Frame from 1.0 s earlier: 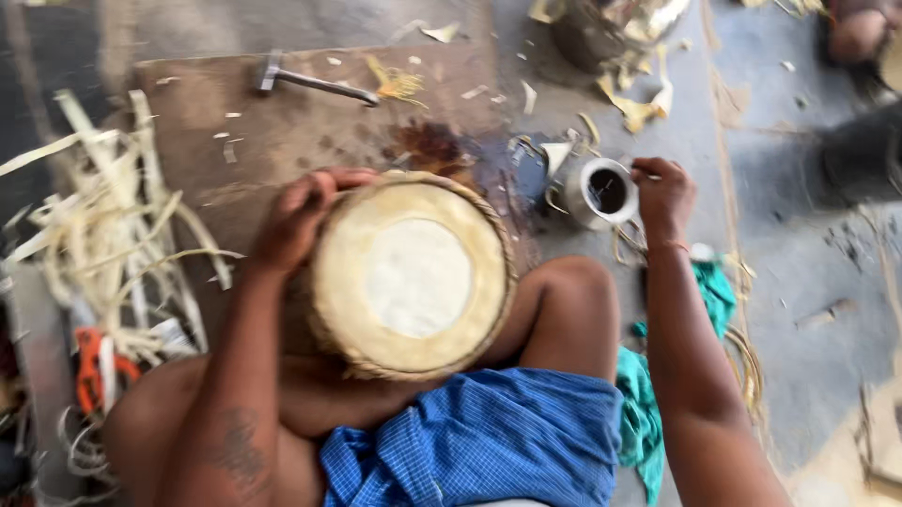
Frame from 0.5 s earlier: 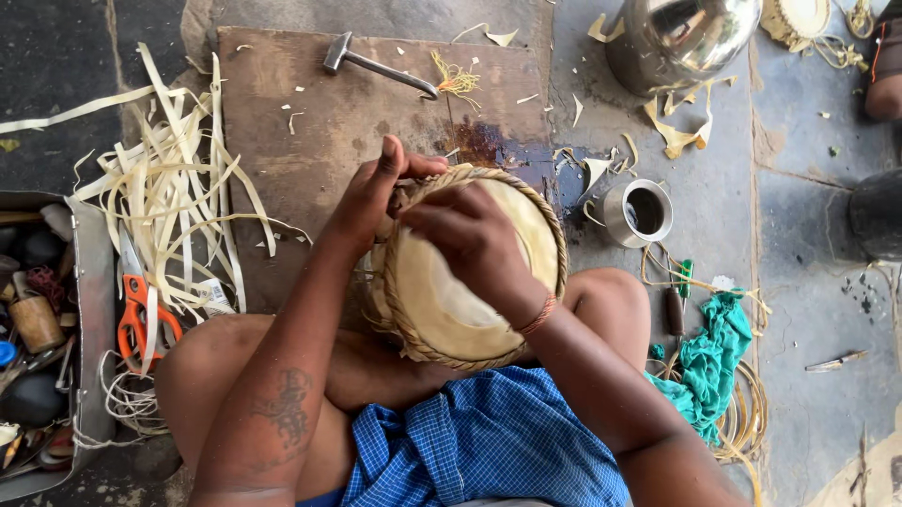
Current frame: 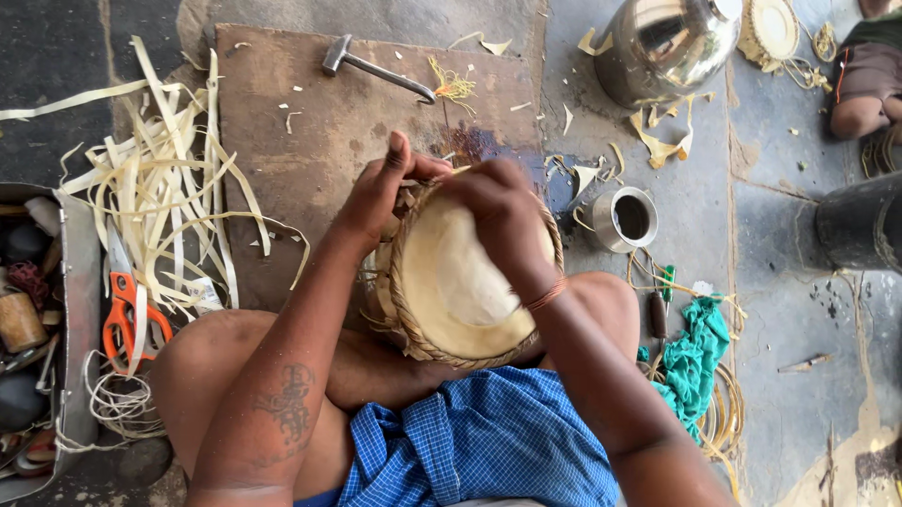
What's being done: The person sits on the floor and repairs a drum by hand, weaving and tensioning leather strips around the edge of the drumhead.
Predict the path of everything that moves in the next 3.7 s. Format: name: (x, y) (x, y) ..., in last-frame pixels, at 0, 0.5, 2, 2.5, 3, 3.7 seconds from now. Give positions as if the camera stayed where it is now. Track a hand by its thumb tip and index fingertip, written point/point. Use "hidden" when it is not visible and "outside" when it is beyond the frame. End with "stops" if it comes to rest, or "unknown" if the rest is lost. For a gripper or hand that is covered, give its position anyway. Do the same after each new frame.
left hand: (393, 138)/(445, 176) (394, 137)/(446, 176) (379, 132)/(442, 145) (382, 133)/(445, 148) (390, 135)/(439, 149) (453, 182)/(449, 162)
right hand: (457, 198)/(440, 186) (468, 185)/(459, 176) (422, 184)/(415, 198) (443, 162)/(438, 166) (487, 163)/(487, 162) (518, 171)/(518, 160)

